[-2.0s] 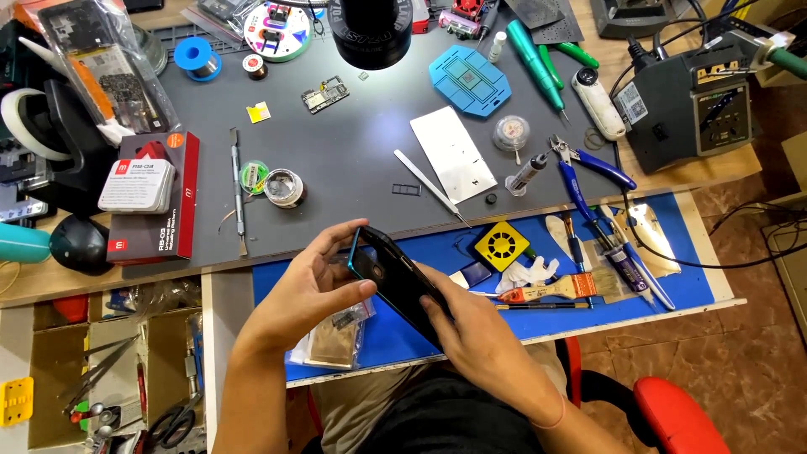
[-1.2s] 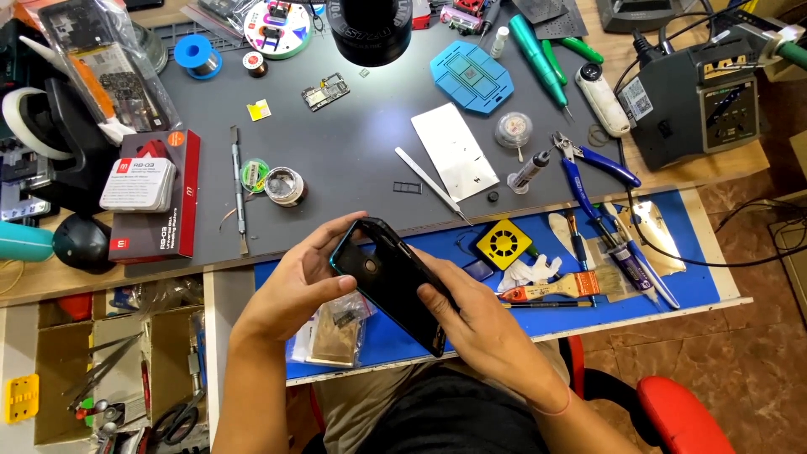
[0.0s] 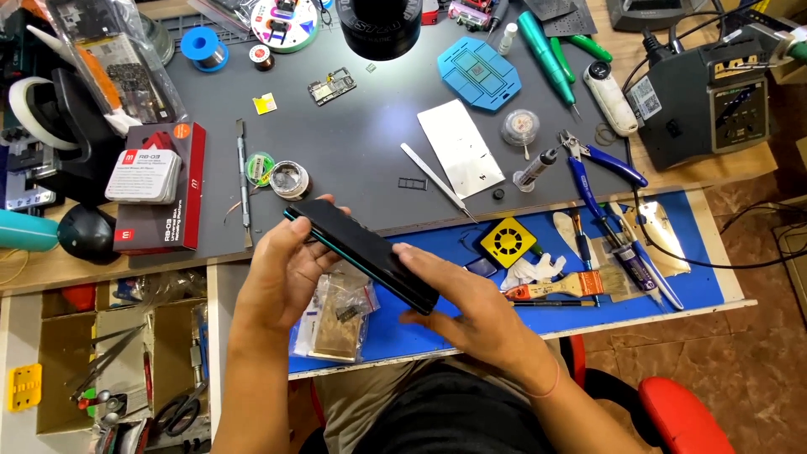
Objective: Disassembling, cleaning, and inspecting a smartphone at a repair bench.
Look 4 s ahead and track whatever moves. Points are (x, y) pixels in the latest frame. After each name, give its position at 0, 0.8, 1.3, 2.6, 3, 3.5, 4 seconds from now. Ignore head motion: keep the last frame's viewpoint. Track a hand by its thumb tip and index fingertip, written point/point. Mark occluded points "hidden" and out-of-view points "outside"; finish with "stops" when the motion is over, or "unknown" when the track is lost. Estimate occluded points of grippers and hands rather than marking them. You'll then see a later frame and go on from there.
teal smartphone: (362, 255) (366, 244) (372, 243) (389, 310) (397, 300) (402, 291) (402, 270)
left hand: (301, 224)/(327, 198) (305, 218)/(332, 196) (310, 219)/(337, 195) (418, 293)/(429, 296) (411, 284)/(416, 301) (401, 274)/(401, 296) (380, 275)/(392, 257)
right hand: (403, 319)/(398, 251) (404, 292)/(403, 254) (408, 289)/(405, 260) (435, 258)/(411, 233) (427, 251)/(409, 250) (425, 241)/(408, 246) (451, 226)/(433, 229)

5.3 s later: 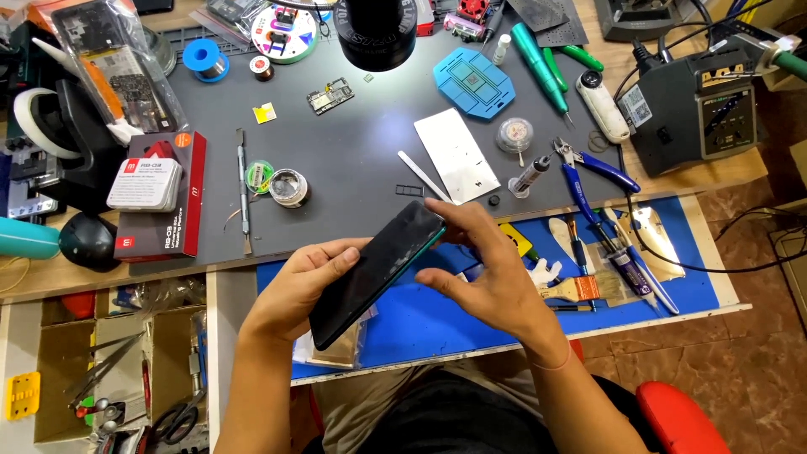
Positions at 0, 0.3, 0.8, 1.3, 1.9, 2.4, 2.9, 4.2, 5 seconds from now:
teal smartphone: (377, 274) (383, 267) (385, 267) (387, 268) (383, 227) (389, 260) (392, 304) (413, 279) (416, 275)
left hand: (362, 253)/(388, 248) (356, 244)/(378, 229) (354, 242)/(375, 224) (359, 242)/(380, 223) (366, 236)/(373, 211) (377, 245)/(398, 219) (381, 276)/(405, 270) (387, 285)/(403, 268) (386, 282)/(401, 266)
right hand: (416, 279)/(429, 197) (409, 277)/(437, 187) (412, 281)/(438, 188) (414, 282)/(440, 187) (405, 257)/(404, 235) (415, 288)/(399, 254) (428, 297)/(421, 290) (432, 276)/(427, 269) (449, 276)/(438, 262)

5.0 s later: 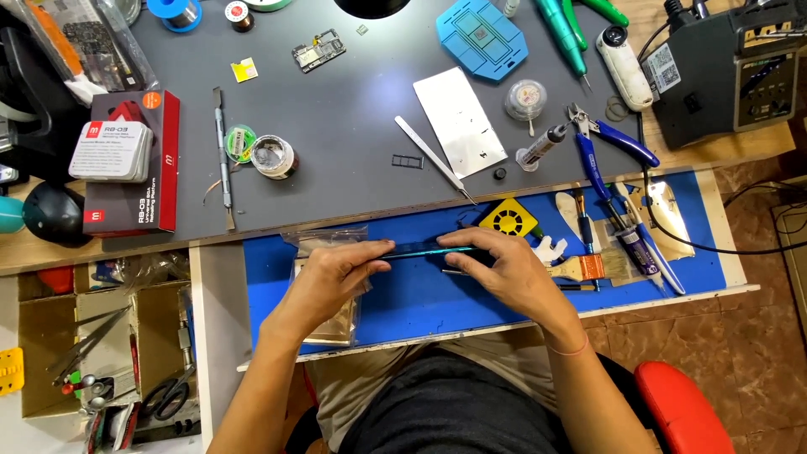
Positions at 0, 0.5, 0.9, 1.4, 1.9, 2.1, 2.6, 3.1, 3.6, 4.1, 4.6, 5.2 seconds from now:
teal smartphone: (414, 253) (419, 252) (414, 259) (400, 232) (426, 215) (414, 271) (410, 257) (408, 257) (426, 257) (437, 256) (448, 257) (406, 260)
left hand: (382, 260)/(398, 243) (383, 263)/(397, 245) (379, 276)/(393, 247) (364, 270)/(373, 236) (406, 282)/(374, 218) (385, 276)/(382, 242) (388, 261)/(401, 245) (403, 260)/(415, 246) (424, 262)/(431, 247) (426, 260)/(429, 248) (444, 258)/(455, 246) (385, 262)/(400, 246)
right hand: (449, 255)/(438, 241) (467, 249)/(452, 239) (452, 258)/(438, 248) (483, 259)/(523, 218) (434, 262)/(417, 233) (438, 283)/(411, 257) (428, 264)/(419, 240) (415, 256)/(415, 249) (437, 256)/(431, 249) (450, 259)/(446, 238) (462, 254)/(460, 249) (407, 266)/(409, 250)

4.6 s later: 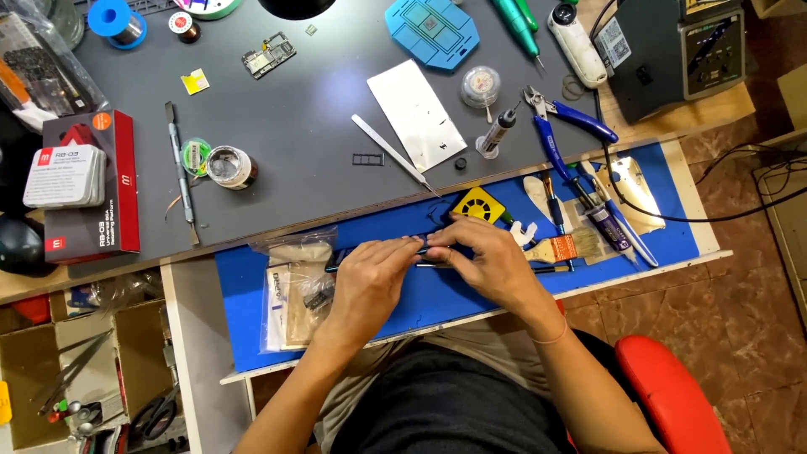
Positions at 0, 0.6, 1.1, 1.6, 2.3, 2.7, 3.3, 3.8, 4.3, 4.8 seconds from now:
teal smartphone: (416, 253) (374, 261) (359, 262) (371, 249) (289, 242) (301, 255) (306, 259) (302, 257) (310, 254) (311, 257)
left hand: (413, 255)/(423, 241) (353, 265)/(367, 247) (335, 273)/(348, 251) (232, 254)/(199, 212) (223, 234)/(321, 203) (242, 245)/(312, 205) (249, 247)/(318, 205) (247, 246)/(333, 216) (251, 246)/(316, 203) (258, 246)/(329, 208)
right hand: (430, 250)/(427, 244) (376, 266)/(377, 250) (373, 259)/(377, 252) (389, 261)/(382, 244) (390, 256)/(385, 225) (377, 280)/(356, 245) (378, 285)/(362, 245) (368, 280)/(352, 244) (367, 266)/(350, 222) (367, 260)/(351, 206)

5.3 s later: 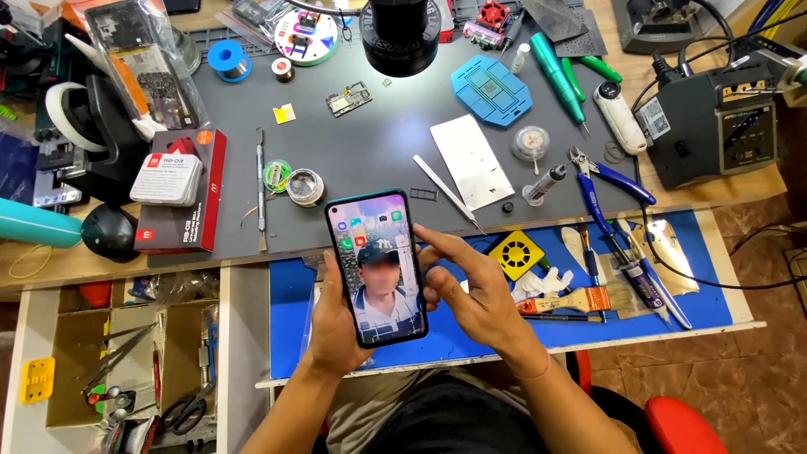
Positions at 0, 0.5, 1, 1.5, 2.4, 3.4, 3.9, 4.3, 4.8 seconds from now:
teal smartphone: (377, 269) (373, 268) (377, 270) (382, 274) (372, 263) (354, 261) (358, 262) (355, 259) (349, 257)
black SIM card tray: (424, 194) (424, 194) (424, 194) (424, 194) (424, 194) (420, 197) (378, 224) (371, 238) (375, 237)
left hand: (332, 253)/(381, 229) (330, 249)/(380, 224) (331, 250)/(381, 227) (338, 251)/(393, 229) (342, 251)/(389, 224) (326, 247)/(360, 220) (355, 254)/(326, 206) (369, 260)/(312, 206) (367, 259)/(299, 208)
right hand: (431, 272)/(413, 230) (423, 274)/(409, 230) (430, 271)/(416, 232) (428, 269)/(417, 231) (426, 259)/(409, 227) (431, 196)/(435, 192) (388, 222)/(378, 211) (381, 238)/(372, 231) (383, 237)/(369, 230)

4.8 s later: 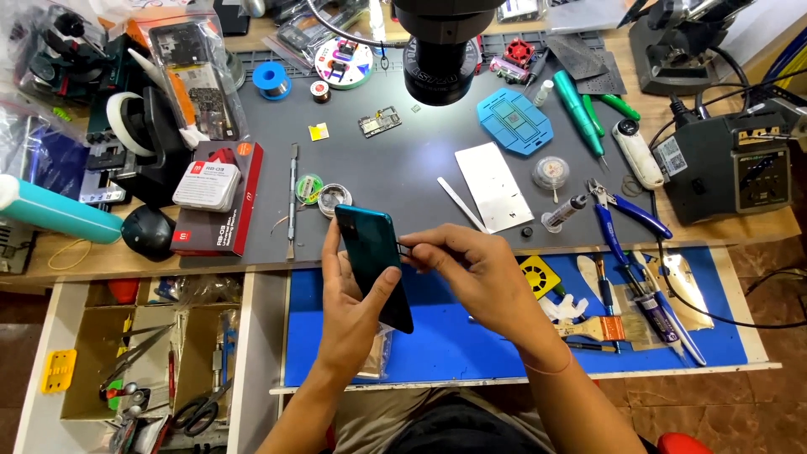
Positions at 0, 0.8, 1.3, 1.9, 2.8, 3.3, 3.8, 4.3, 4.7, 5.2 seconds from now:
teal smartphone: (375, 267) (378, 277) (375, 272) (359, 277) (342, 270) (335, 272) (332, 277) (337, 281) (341, 280) (372, 269)
left hand: (393, 270)/(331, 218) (361, 256)/(375, 225) (357, 254)/(372, 226) (296, 244)/(385, 227) (280, 256)/(366, 235) (279, 263)/(369, 235) (281, 252)/(363, 249) (283, 255)/(371, 253) (290, 257)/(375, 255) (346, 257)/(364, 231)
right hand: (412, 249)/(400, 242) (447, 255)/(437, 298) (443, 262)/(438, 301) (468, 276)/(460, 316) (399, 330)/(398, 261) (384, 339)/(391, 264) (387, 327)/(395, 266) (391, 325)/(397, 266) (394, 322)/(397, 263) (385, 329)/(402, 255)

